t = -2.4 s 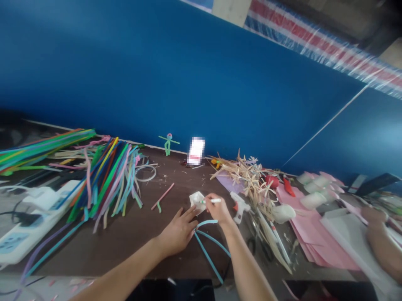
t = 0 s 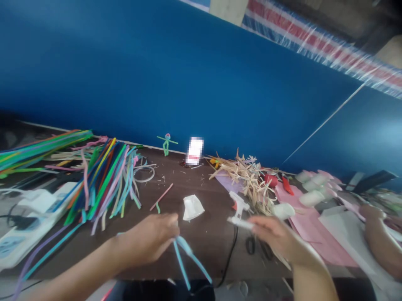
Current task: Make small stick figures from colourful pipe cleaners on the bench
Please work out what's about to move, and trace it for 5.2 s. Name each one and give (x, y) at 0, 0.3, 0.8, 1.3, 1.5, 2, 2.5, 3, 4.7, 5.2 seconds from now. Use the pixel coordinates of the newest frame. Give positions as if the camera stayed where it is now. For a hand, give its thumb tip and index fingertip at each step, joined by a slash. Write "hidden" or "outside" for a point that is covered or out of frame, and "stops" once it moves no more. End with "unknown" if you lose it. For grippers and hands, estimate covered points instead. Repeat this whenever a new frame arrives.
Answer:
light blue crossed pipe cleaners: (181, 247) (194, 246) (192, 242) (193, 239) (193, 240) (192, 240) (193, 240) (182, 228) hidden (187, 254)
white pen: (242, 223) (216, 207) (209, 203) (208, 203) (214, 198) (205, 204) (218, 207) (214, 216) (211, 236) (276, 227)
left hand: (178, 238)/(179, 242) (191, 242)/(197, 238) (189, 239)/(194, 235) (190, 236)/(194, 232) (190, 235)/(194, 234) (190, 236)/(195, 232) (188, 236)/(192, 236) (183, 229)/(184, 229) unknown
right hand: (244, 223)/(236, 223) (226, 211)/(216, 203) (204, 199)/(201, 205) (203, 200)/(201, 205) (211, 193)/(207, 198) (201, 200)/(199, 206) (218, 202)/(215, 207) (229, 211)/(220, 213) (207, 227)/(206, 241) (277, 225)/(274, 226)

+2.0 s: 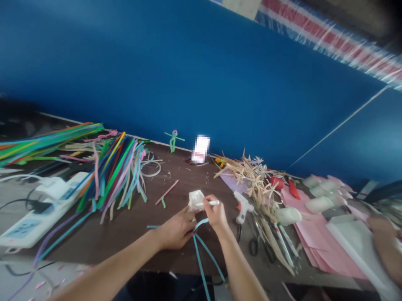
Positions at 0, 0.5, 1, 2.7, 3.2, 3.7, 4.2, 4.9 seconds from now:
light blue crossed pipe cleaners: (195, 237) (196, 238) (187, 225) hidden (191, 251) (174, 201) (169, 203) (187, 212)
white pen: (209, 203) (223, 207) (219, 215) (216, 235) (282, 232) hidden hidden hidden
folded white tissue: (197, 200) (197, 200) (197, 200) (197, 200) (197, 200) (197, 200) (209, 217) hidden
left hand: (194, 234)/(198, 230) (192, 233)/(196, 233) (188, 226)/(189, 227) unknown
right hand: (205, 199)/(204, 204) (223, 202)/(219, 206) (234, 212)/(225, 213) (213, 226)/(211, 240) (283, 229)/(279, 230) (233, 218)/(236, 205) (222, 211)/(213, 206) (227, 213)/(220, 209)

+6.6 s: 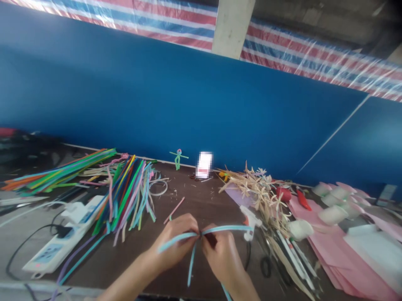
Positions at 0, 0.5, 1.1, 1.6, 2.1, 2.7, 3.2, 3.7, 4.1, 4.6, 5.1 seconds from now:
light blue crossed pipe cleaners: (200, 234) (199, 224) (199, 225) (197, 229) (200, 232) (199, 235) (200, 239) (198, 241) (195, 233) stops
left hand: (196, 235)/(196, 242) (196, 224)/(199, 226) (196, 229)/(198, 231) (194, 229)/(195, 231) (197, 229)/(198, 230) (202, 223)/(200, 232) (210, 240)/(208, 234) (210, 238)/(208, 229) (203, 236)/(203, 224) (205, 231)/(206, 226) (202, 237)/(200, 233)
right hand: (204, 236)/(199, 242) (202, 225)/(196, 223) (205, 226)/(199, 227) (202, 231)/(196, 229) (203, 228)/(198, 227) (203, 227)/(198, 227) (202, 223)/(197, 218) (206, 224)/(195, 212) (207, 224)/(203, 224) (203, 228)/(196, 228) (208, 229)/(203, 218)

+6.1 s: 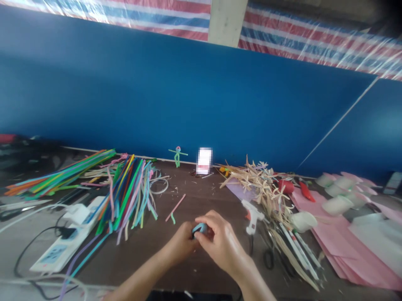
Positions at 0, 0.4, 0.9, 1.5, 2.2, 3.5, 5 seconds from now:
left hand: (202, 240)/(206, 241) (201, 240)/(206, 242) (201, 245)/(210, 238) (199, 222)/(203, 217) (201, 224)/(196, 230) (199, 226)/(191, 236) (199, 240)/(203, 243)
right hand: (201, 234)/(195, 223) (202, 238)/(194, 225) (207, 235)/(200, 235) (206, 227)/(204, 217) (205, 228)/(205, 219) (197, 236)/(195, 243) (199, 237)/(195, 227)

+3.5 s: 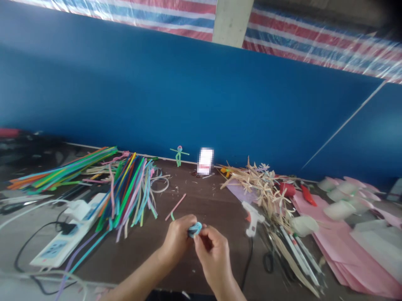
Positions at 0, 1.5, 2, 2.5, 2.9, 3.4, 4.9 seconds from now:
light blue crossed pipe cleaners: (195, 229) (199, 230) (203, 235) (210, 225) (200, 217) (203, 222) (202, 222)
left hand: (198, 226)/(190, 237) (199, 241)/(202, 244) (201, 246)/(208, 243) (198, 235)/(206, 232) (199, 223)/(202, 229) (204, 225)/(204, 239) (203, 221)/(209, 221)
right hand: (197, 236)/(194, 243) (199, 237)/(195, 228) (199, 237)/(198, 237) (207, 225)/(205, 226) (205, 226)/(206, 212) (209, 223)/(206, 227) (196, 239)/(198, 251)

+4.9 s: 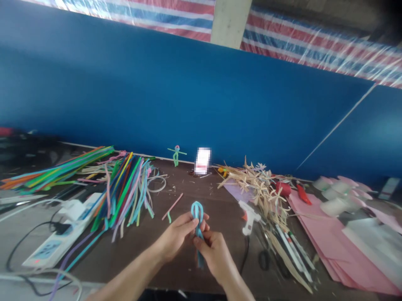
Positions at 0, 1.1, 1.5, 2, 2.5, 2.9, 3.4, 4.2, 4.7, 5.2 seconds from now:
light blue crossed pipe cleaners: (198, 220) (201, 230) (204, 236) (202, 238) (199, 231) (205, 237) (206, 236) (201, 231) (198, 235) (199, 239)
left hand: (199, 219)/(205, 219) (198, 235)/(203, 240) (196, 247)/(204, 250) (192, 252)/(201, 252) (193, 238)/(199, 240) (193, 244)/(203, 245) (194, 243)/(203, 243) (204, 240)/(208, 243) (199, 244)/(197, 249) (201, 247)/(199, 258)
right hand: (192, 237)/(193, 249) (205, 227)/(205, 237) (208, 237)/(211, 242) (206, 238)/(211, 243) (214, 227)/(211, 233) (208, 225)/(213, 240) (205, 222)/(207, 234) (203, 233)/(204, 233) (196, 241)/(194, 228) (201, 241)/(197, 231)

